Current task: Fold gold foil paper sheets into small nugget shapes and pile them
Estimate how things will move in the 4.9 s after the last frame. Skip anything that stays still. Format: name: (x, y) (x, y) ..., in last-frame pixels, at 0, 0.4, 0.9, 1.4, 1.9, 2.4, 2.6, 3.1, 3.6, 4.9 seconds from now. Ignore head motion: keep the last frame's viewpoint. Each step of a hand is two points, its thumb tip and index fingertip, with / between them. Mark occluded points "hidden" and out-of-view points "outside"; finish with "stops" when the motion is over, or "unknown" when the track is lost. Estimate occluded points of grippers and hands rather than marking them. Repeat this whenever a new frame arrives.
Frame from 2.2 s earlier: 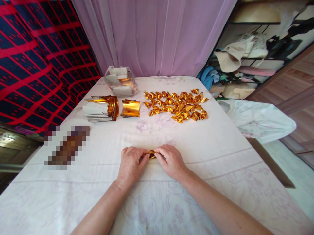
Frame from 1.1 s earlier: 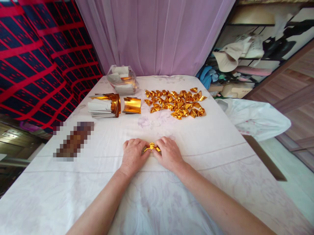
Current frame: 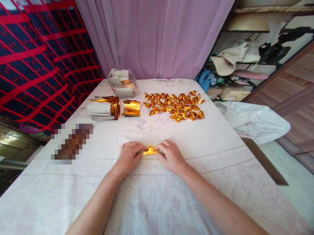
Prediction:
folded gold foil nugget: (151, 151) (151, 151) (151, 146) (154, 134) (153, 134) (154, 134) (153, 134) (155, 134) (154, 134) (170, 122)
left hand: (141, 153)/(148, 150) (145, 153)/(147, 150) (146, 147)/(148, 147) (146, 135)/(149, 135) (146, 134)/(148, 132) (147, 135)/(148, 136) (147, 136)/(148, 137) (147, 136)/(149, 138) (148, 134)/(150, 138) (145, 132)/(146, 131)
right hand: (156, 153)/(155, 151) (157, 154)/(155, 151) (158, 147)/(155, 148) (159, 133)/(157, 135) (160, 134)/(160, 138) (160, 134)/(160, 136) (159, 134)/(160, 137) (159, 135)/(160, 138) (159, 135)/(159, 139) (176, 127)/(177, 132)

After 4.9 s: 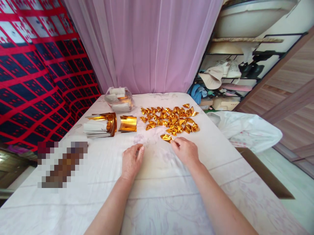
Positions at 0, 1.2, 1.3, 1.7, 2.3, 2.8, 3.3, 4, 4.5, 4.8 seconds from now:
folded gold foil nugget: (167, 138) (203, 128) stops
gold foil sheet with white back: (128, 124) (128, 124) (128, 124) (128, 124) (128, 124) (135, 127) (142, 150) (139, 154) (150, 154) (152, 156)
left hand: (143, 149)/(143, 147) (142, 150)/(144, 149) (142, 150)/(144, 149) (140, 148)/(142, 147) (122, 133)/(124, 136) (128, 135)/(128, 134) (136, 150)/(135, 148) (132, 148)/(130, 144) (144, 160)/(147, 154) (146, 163)/(150, 157)
right hand: (173, 142)/(174, 147) (200, 137)/(201, 141) (201, 135)/(202, 139) (179, 139)/(182, 146) (176, 142)/(178, 148) (176, 141)/(178, 148) (176, 143)/(174, 143) (154, 156)/(154, 156) (161, 154)/(159, 150) (167, 166)/(155, 161)

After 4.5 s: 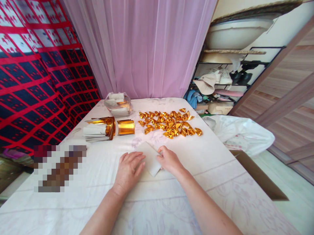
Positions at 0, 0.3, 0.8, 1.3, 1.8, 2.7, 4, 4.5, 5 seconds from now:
gold foil sheet with white back: (148, 157) (149, 159) (153, 167) (151, 166) stops
left hand: (142, 162)/(144, 157) (144, 165)/(147, 160) (141, 168)/(150, 164) (144, 166)/(143, 156) (144, 168)/(147, 161) (141, 162)/(142, 164) (140, 164)/(143, 162) (140, 164)/(142, 165) (139, 163)/(140, 165)
right hand: (158, 157)/(157, 153) (164, 168)/(153, 163) (159, 164)/(161, 170) (156, 161)/(157, 164) (156, 163)/(153, 157) (155, 162)/(154, 163) (158, 160)/(156, 163) (159, 159)/(157, 162) (158, 159)/(158, 162)

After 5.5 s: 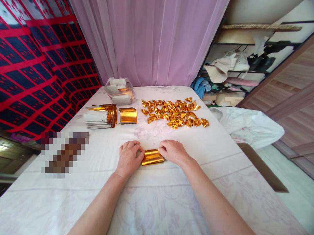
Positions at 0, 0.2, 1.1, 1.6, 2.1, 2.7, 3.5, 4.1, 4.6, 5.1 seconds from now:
left hand: (142, 151)/(143, 153) (142, 152)/(143, 153) (142, 151)/(143, 153) (142, 151)/(147, 151) (146, 155)/(147, 152) (146, 159)/(147, 152) (147, 166)/(147, 152) stops
right hand: (161, 148)/(161, 151) (161, 148)/(161, 151) (161, 147)/(162, 151) (161, 148)/(162, 149) (163, 150)/(157, 154) (155, 157)/(157, 153) (154, 164)/(157, 155) (161, 166)/(157, 155) (162, 164)/(154, 160) (162, 177)/(154, 168)

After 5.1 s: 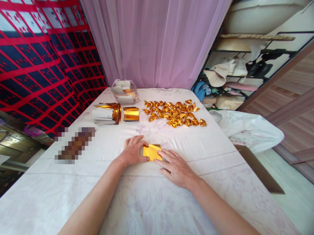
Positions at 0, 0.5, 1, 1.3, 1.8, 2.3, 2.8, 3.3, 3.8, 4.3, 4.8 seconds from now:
left hand: (148, 160)/(147, 147) (149, 161)/(147, 148) (145, 162)/(147, 148) (145, 160)/(147, 148) (145, 160)/(147, 148) (145, 160)/(147, 147) (146, 160)/(147, 146) (142, 154)/(146, 146) (154, 172)/(154, 159) (149, 160)/(149, 158) (148, 161)/(148, 158)
right hand: (160, 170)/(154, 162) (160, 169)/(154, 162) (160, 169)/(154, 161) (160, 169)/(149, 161) (161, 164)/(156, 159) (152, 166)/(152, 149) (152, 175)/(151, 156) (157, 172)/(154, 158) (157, 173)/(154, 158) (160, 168)/(155, 163) (157, 162)/(154, 150)

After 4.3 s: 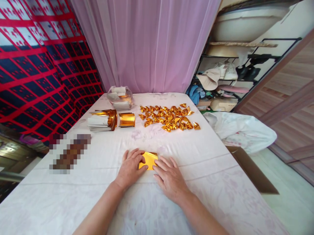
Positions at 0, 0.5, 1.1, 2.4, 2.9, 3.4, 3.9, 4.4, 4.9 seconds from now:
left hand: (144, 166)/(144, 164) (143, 167)/(143, 164) (142, 168)/(144, 164) (137, 167)/(144, 164) (139, 164)/(143, 162) (141, 166)/(143, 162) (141, 166)/(141, 163) (141, 164)/(141, 163) (140, 161)/(140, 164)
right hand: (155, 173)/(150, 168) (152, 167)/(149, 156) (149, 166)/(150, 156) (155, 167)/(152, 160) (153, 163)/(148, 162) (154, 166)/(150, 158) (153, 164)/(151, 160) (155, 160)/(154, 161) (156, 160)/(156, 162)

